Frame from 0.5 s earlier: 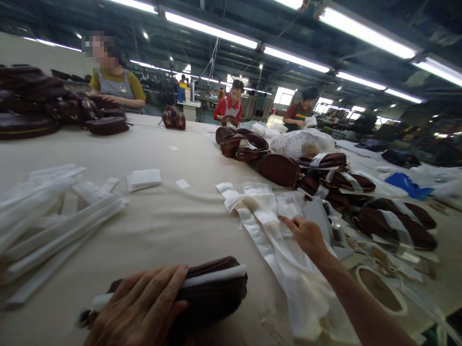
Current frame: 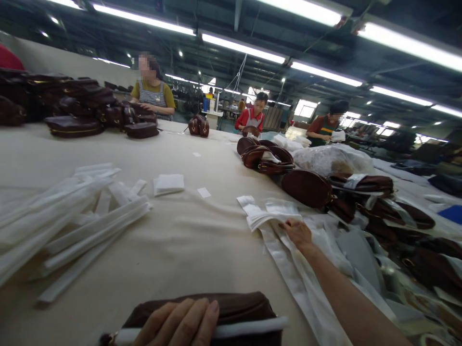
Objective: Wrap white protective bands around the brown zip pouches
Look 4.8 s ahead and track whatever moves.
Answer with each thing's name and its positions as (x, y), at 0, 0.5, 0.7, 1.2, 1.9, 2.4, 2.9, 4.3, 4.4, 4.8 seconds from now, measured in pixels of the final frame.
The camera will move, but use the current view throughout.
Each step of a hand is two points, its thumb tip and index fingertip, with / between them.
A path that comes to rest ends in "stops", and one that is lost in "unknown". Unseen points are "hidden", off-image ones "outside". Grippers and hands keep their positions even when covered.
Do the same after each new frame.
brown zip pouch: outside outside outside outside outside outside outside (219, 323) (219, 326) (216, 335)
white foam strip: (202, 344) outside outside outside outside outside hidden hidden hidden hidden
thin white wrapping band: (292, 245) (303, 252) (287, 312) outside outside outside (157, 327) (214, 291) (214, 292) (205, 298)
right hand: (281, 224)/(283, 228) (292, 217)/(291, 217) (281, 229)/(282, 224) (218, 340)/(207, 324) (223, 313)/(206, 296) (213, 307)/(210, 304) outside unknown

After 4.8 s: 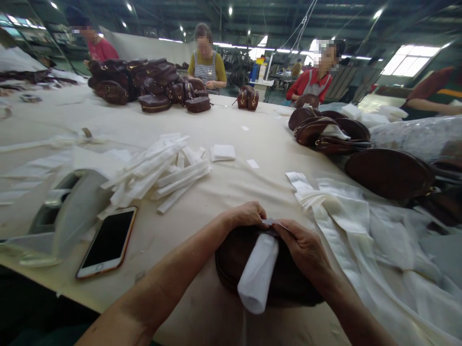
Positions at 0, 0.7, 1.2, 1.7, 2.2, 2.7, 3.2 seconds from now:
white foam strip: hidden (289, 229) (271, 218) stops
thin white wrapping band: (267, 235) (266, 240) (269, 244) (271, 247) (271, 249) (272, 249) (270, 253)
left hand: (266, 229)/(265, 229) (261, 229)/(264, 228) (250, 246)/(262, 240) (272, 290)/(280, 284) (267, 290)/(277, 282) (266, 287)/(275, 274) (262, 304)/(281, 302)
right hand: (276, 228)/(266, 225) (291, 258)/(271, 253) (294, 263)/(277, 253) (290, 268)/(275, 261) (291, 287)/(274, 279) (297, 309)/(274, 286) (299, 305)/(275, 283)

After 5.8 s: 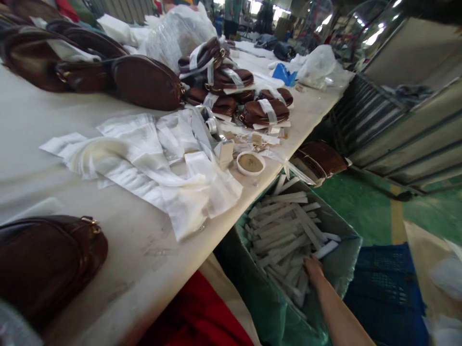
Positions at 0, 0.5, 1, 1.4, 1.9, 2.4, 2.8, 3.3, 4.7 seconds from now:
white foam strip: (305, 276) (276, 270) (225, 259) (25, 334) (18, 343) stops

